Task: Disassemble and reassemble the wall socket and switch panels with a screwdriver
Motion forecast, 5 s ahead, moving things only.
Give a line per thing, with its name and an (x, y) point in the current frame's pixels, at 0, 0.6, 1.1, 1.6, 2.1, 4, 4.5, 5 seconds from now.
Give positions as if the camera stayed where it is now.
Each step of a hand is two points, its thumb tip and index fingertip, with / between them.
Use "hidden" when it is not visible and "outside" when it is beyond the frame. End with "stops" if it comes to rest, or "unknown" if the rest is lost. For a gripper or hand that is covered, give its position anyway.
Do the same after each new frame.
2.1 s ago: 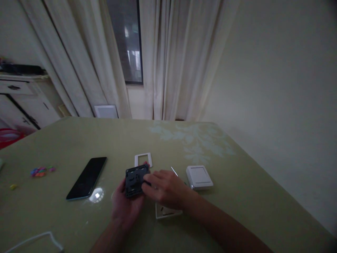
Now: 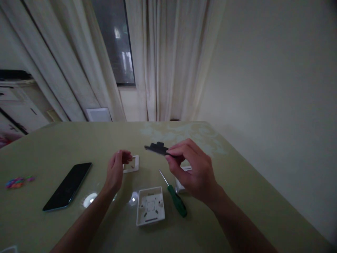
green-handled screwdriver: (174, 195) (174, 195) (174, 195) (174, 195) (174, 195) (192, 209) (205, 173) (201, 175)
dark socket panel with white center: (158, 149) (117, 161) (107, 170) (113, 165) (115, 161) stops
white socket back box: (151, 206) (151, 206) (150, 198) (128, 191) (128, 185) (125, 186) (126, 176) (121, 177)
switch panel with back box: (183, 181) (183, 181) (183, 181) (183, 181) (183, 181) (183, 181) (191, 182) (189, 185)
left hand: (123, 149)/(131, 154) (116, 164)/(118, 171) (99, 164)/(100, 174) (108, 166)/(104, 159) (133, 182)/(134, 166) (171, 222)/(180, 208) (136, 176)/(130, 161) (134, 175)/(135, 160)
right hand: (169, 158)/(167, 160) (152, 182)/(150, 170) (150, 220)/(147, 219) (128, 213)/(124, 205) (151, 183)/(151, 162) (177, 201)/(179, 198) (191, 170)/(195, 163) (188, 171)/(190, 167)

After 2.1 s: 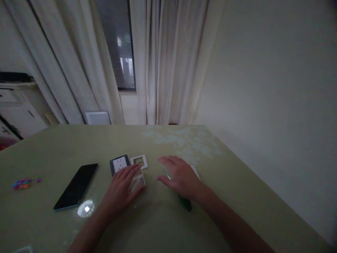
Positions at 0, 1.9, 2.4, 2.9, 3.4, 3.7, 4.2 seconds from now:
green-handled screwdriver: (184, 202) (192, 199) (203, 170) (199, 171) (197, 176) (206, 175) (215, 172)
white socket back box: (137, 183) (136, 182) (131, 176) (127, 176) (121, 177) stops
switch panel with back box: (195, 173) (195, 173) (193, 180) (192, 182) (189, 192) (186, 199) (175, 207)
left hand: (139, 181)/(140, 166) (178, 214)/(186, 201) (140, 176)/(134, 163) (138, 176)/(139, 161) (162, 172)/(163, 164) (180, 212)/(181, 187) (181, 216)/(181, 191)
right hand: (158, 181)/(157, 161) (183, 196)/(184, 193) (193, 169)/(196, 163) (190, 169)/(192, 167) (187, 177)/(189, 173) (197, 171)/(193, 165) (207, 160)/(209, 167)

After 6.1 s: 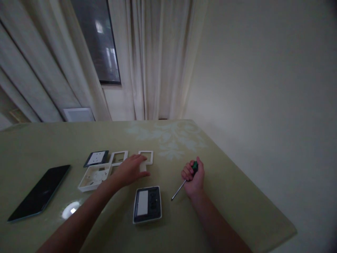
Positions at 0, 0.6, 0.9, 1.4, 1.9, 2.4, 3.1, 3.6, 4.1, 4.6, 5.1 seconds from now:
green-handled screwdriver: (191, 173) (189, 173) (178, 175) (171, 174) (175, 176) (184, 171) (187, 170) (177, 176) (149, 183) (153, 176) (152, 181)
switch panel with back box: (147, 204) (152, 206) (157, 204) (158, 203) (160, 205) (155, 205) (150, 210) (152, 210) (152, 215) (149, 214) (147, 214)
white switch rocker: (143, 167) (134, 176) stops
left hand: (147, 172)/(147, 161) (149, 221)/(155, 188) (159, 212)/(158, 186) (160, 205)/(160, 189) (159, 203)/(162, 189) (156, 199)/(157, 190) (153, 213)/(157, 189) (154, 213)/(158, 191) (153, 215)/(156, 207) (154, 229)/(154, 192) (150, 219)/(152, 190)
right hand: (196, 155)/(193, 166) (197, 158)/(193, 162) (190, 161)/(181, 166) (182, 161)/(174, 167) (182, 165)/(178, 169) (190, 159)/(185, 163) (197, 157)/(189, 161) (189, 165)/(176, 172) (146, 180)/(143, 195) (143, 181)/(147, 177) (143, 182)/(150, 182)

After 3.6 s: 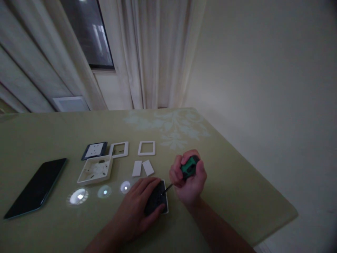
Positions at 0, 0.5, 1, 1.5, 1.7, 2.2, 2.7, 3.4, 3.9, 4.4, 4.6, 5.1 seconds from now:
green-handled screwdriver: (187, 169) (156, 180) (159, 171) (159, 176) (159, 177) (161, 172) (161, 176) (162, 174) (158, 174) (166, 173) (169, 172) (160, 174)
left hand: (159, 203)/(162, 182) (159, 205)/(161, 197) (160, 217)/(159, 184) (156, 209)/(157, 181) (157, 209)/(157, 179) (158, 207)/(156, 180) (158, 208)/(157, 178) (157, 208)/(157, 179) (154, 193)/(159, 178) (163, 187)/(161, 188) (162, 186)/(163, 189) (164, 185)/(156, 190)
right hand: (199, 157)/(185, 165) (154, 178)/(150, 193) (149, 177)/(153, 172) (149, 178)/(157, 177) (151, 183)/(150, 183) (150, 178)/(158, 176) (156, 182)/(149, 173) (156, 173)/(155, 172) (160, 181)/(139, 170) (152, 177)/(146, 165) (150, 180)/(145, 163) (146, 186)/(143, 165)

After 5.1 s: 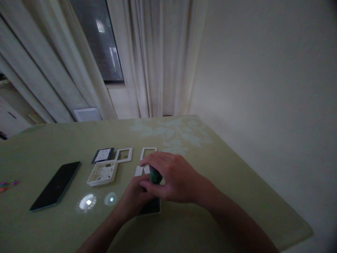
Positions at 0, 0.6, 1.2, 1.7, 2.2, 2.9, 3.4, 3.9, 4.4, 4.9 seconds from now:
green-handled screwdriver: (155, 176) (153, 174) (153, 175) (150, 170) (147, 173) (146, 177) (146, 185) (146, 180) (145, 178) (139, 186)
switch panel with back box: (151, 205) (151, 205) (150, 205) (149, 203) (154, 207) (153, 209) (149, 208) (151, 205) (151, 206) (148, 211)
left hand: (161, 189)/(154, 194) (157, 191)/(156, 192) (159, 187)/(153, 193) (140, 191)/(144, 189) (143, 192)/(149, 191) (142, 192)/(147, 194) (141, 192)/(148, 191) (142, 191)/(147, 194) (141, 191)/(147, 193) (140, 196)/(146, 192)
right hand: (142, 186)/(140, 168) (141, 183)/(140, 167) (140, 186)/(139, 168) (139, 176)/(140, 162) (136, 178)/(134, 167) (136, 182)/(132, 174) (145, 188)/(130, 185) (144, 184)/(131, 177) (143, 182)/(130, 174) (127, 194)/(127, 183)

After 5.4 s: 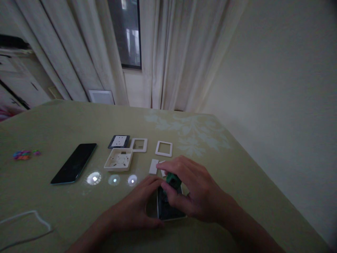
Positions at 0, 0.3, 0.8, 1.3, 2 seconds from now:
green-handled screwdriver: (172, 183) (173, 178) (175, 176) (176, 176) (172, 190)
left hand: (163, 226)/(170, 190) (161, 225)/(171, 184) (158, 229)/(170, 188) (156, 229)/(170, 191) (163, 223)/(171, 188)
right hand: (165, 186)/(157, 171) (168, 179)/(158, 164) (169, 176)/(162, 160) (171, 175)/(162, 160) (160, 196)/(157, 176)

